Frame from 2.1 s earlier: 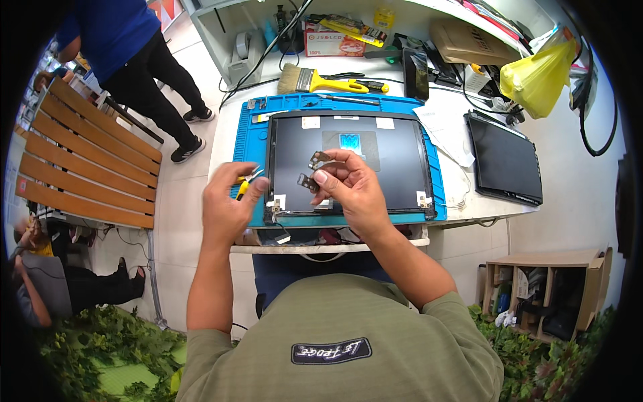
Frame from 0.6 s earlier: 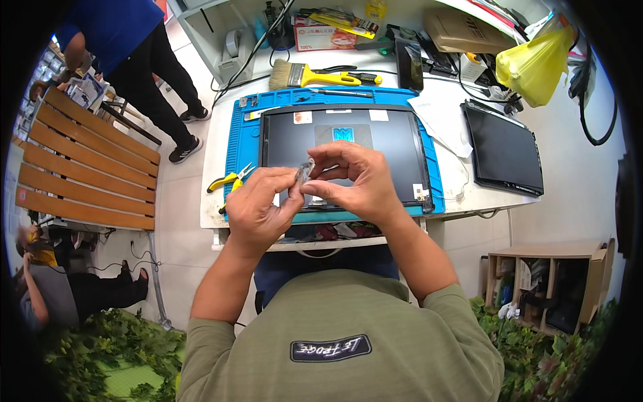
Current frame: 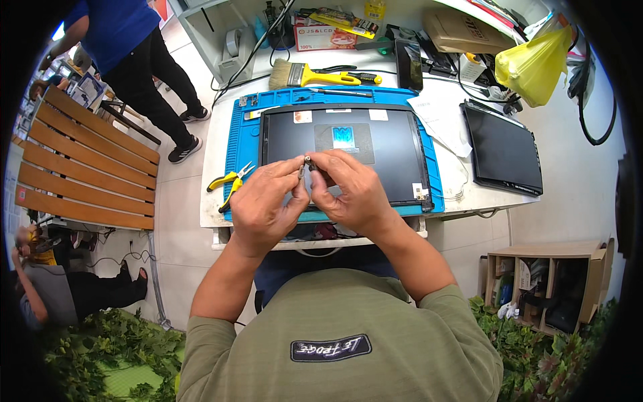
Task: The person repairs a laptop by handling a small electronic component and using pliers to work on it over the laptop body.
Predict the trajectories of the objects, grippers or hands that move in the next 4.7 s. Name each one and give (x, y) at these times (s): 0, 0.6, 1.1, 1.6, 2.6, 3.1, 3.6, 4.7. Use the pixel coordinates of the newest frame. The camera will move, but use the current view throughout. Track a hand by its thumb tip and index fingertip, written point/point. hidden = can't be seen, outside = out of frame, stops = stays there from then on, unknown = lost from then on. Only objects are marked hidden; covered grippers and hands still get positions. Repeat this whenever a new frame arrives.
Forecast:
small metal laptop hinge: (306, 166) (304, 185) (301, 169) (302, 168) (311, 170) (310, 167) stops
yellow-handled pliers: (235, 178) (235, 178) (235, 178) (235, 178) (232, 180) (240, 188) (279, 191) (283, 188)
left hand: (299, 181)/(298, 174) (291, 186)/(283, 184) (297, 181)/(294, 180) (298, 179)/(294, 171) (235, 195)/(220, 169) (237, 194)/(251, 181) (288, 197)/(283, 188) (294, 194)/(285, 183)
right hand: (313, 176)/(311, 159) (322, 186)/(323, 198) (297, 192)/(306, 189) (302, 178)/(303, 160) (313, 169)/(303, 169) (310, 170)/(302, 166) (313, 170)/(306, 149) (314, 172)/(310, 151)

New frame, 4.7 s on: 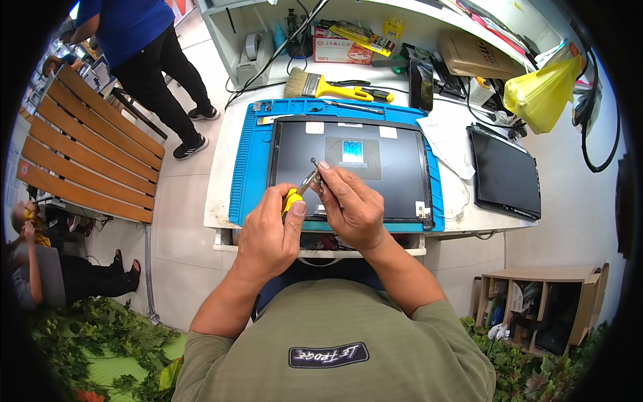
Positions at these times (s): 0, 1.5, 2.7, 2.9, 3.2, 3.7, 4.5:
small metal laptop hinge: (318, 176) (326, 175) (314, 178) (313, 177) (312, 197) (316, 178) (308, 192)
yellow-handled pliers: (294, 196) (244, 175) (244, 175) (244, 175) (244, 175) (242, 175) (274, 197)
left hand: (303, 203)/(294, 191) (252, 177)/(236, 162) (307, 190)/(303, 189) (309, 190)/(304, 188) (304, 202)/(297, 207) (250, 188)/(235, 165) (289, 208)/(281, 183)
right hand: (323, 183)/(322, 163) (336, 164)/(333, 163) (313, 189)/(321, 190) (316, 187)/(317, 182) (328, 193)/(320, 202) (319, 176)/(308, 178) (316, 181)/(303, 197)

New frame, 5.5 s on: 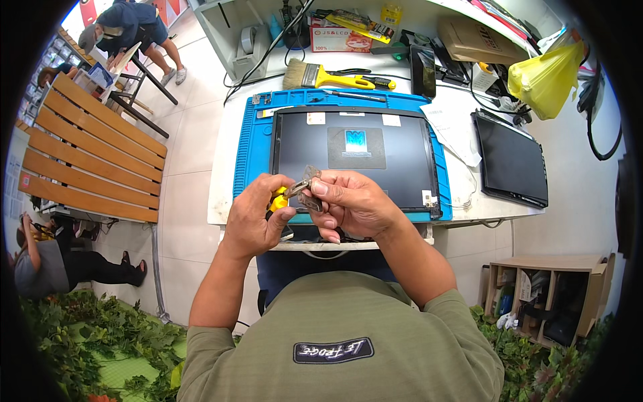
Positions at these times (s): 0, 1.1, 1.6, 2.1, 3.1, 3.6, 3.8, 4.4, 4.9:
small metal laptop hinge: (311, 190) (313, 177) (310, 177) (309, 175) (317, 171) (318, 171) (315, 171) (316, 164) (303, 175)
yellow-handled pliers: (280, 197) (278, 198) (288, 198) (288, 196) (296, 192) (296, 190) (295, 189) (250, 171) (247, 172)
left hand: (299, 206)/(289, 183) (284, 199)/(284, 193) (290, 198)/(291, 194) (289, 195)/(291, 195) (295, 189)/(302, 194) (298, 191)/(298, 192) (298, 190)/(297, 192) (258, 171)/(244, 162) (296, 180)/(284, 188)
right hand: (321, 177)/(305, 196) (316, 184)/(310, 173) (318, 188)/(313, 171) (314, 185)/(314, 172) (322, 179)/(316, 160) (324, 178)/(318, 160) (319, 176)/(315, 165) (322, 161)/(318, 154) (310, 177)/(324, 181)

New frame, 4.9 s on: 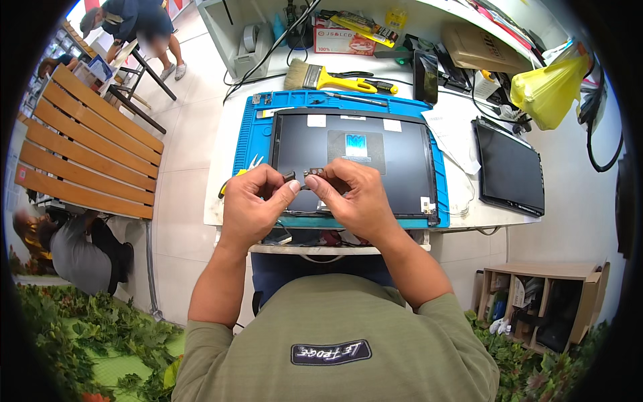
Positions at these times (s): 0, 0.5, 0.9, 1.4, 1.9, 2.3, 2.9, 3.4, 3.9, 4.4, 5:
small metal laptop hinge: (302, 179) (303, 173) (301, 173) (301, 180) (307, 204) (306, 194) (320, 234) (329, 247) (323, 218) (320, 210) (314, 184)
left hand: (295, 184)/(283, 192) (302, 184)/(290, 198) (302, 183)/(290, 192) (304, 190)/(298, 182) (299, 213)/(302, 211) (298, 199)/(294, 198) (314, 236)/(314, 227) (323, 249)/(319, 238) (319, 222)/(311, 219) (317, 214)/(309, 213) (312, 194)/(308, 189)
right hand: (309, 181)/(323, 185) (318, 197)/(317, 184) (310, 184)/(309, 169) (305, 191)/(309, 182) (318, 197)/(316, 208) (325, 188)/(320, 213) (333, 252)/(326, 240) (337, 271)/(323, 249) (326, 233)/(326, 221) (320, 223)/(324, 212) (318, 200)/(314, 180)

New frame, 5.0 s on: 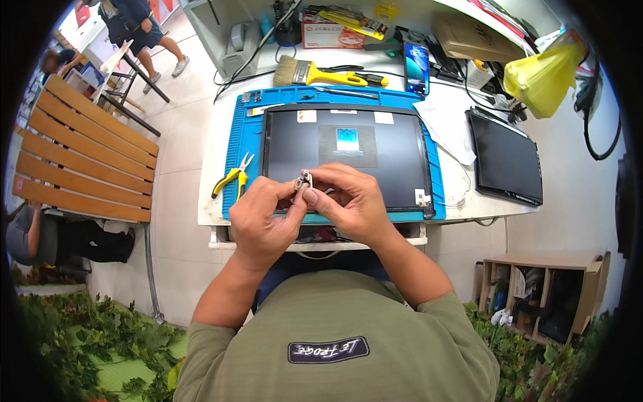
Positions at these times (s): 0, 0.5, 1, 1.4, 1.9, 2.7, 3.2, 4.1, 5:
small metal laptop hinge: (303, 181) (299, 193) (305, 193) (322, 191) (327, 174) (329, 175) (334, 189) (354, 182) (347, 190)
yellow-handled pliers: (238, 173) (238, 173) (238, 173) (235, 178) (225, 174) (263, 186) (291, 196) (314, 181) (309, 191)
left hand: (301, 191)/(297, 186) (301, 205)/(300, 183) (296, 209)/(294, 185) (240, 193)/(230, 169) (224, 195)/(220, 162) (246, 186)/(279, 178) (310, 209)/(292, 182) (328, 200)/(315, 162) (326, 207)/(308, 179)
right hand: (307, 197)/(304, 177) (309, 201)/(306, 189) (310, 199)/(300, 188) (324, 184)/(316, 187) (328, 169)/(316, 177) (330, 160)/(320, 182) (335, 172)/(324, 195) (360, 153)/(348, 186) (353, 158)/(341, 196)

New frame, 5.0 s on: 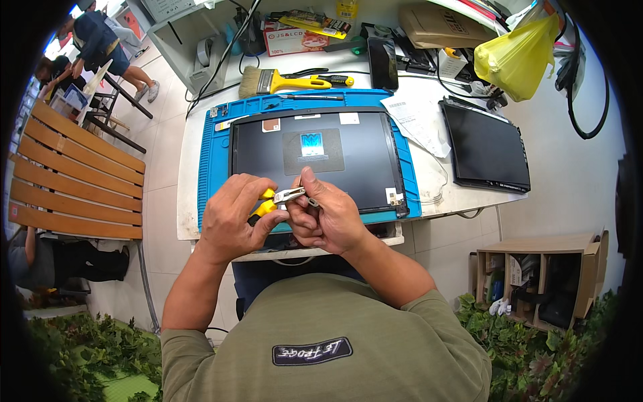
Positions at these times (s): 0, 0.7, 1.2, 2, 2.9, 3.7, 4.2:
small metal laptop hinge: (309, 196) (303, 194) (288, 184) (259, 195) (276, 206) (266, 204) (269, 218)
yellow-handled pliers: (268, 201) (269, 201) (238, 188) (201, 184) stops
left hand: (289, 215)/(271, 188) (293, 211)/(273, 190) (251, 187)/(235, 175) (255, 202)/(242, 214) (271, 214)/(267, 210) (264, 214)/(261, 197) (254, 216)/(258, 208)
right hand: (312, 164)/(303, 202) (316, 165)/(298, 191) (296, 166)/(282, 179) (268, 196)/(275, 194) (284, 214)/(280, 195) (277, 201)/(269, 194) (288, 232)/(276, 215)

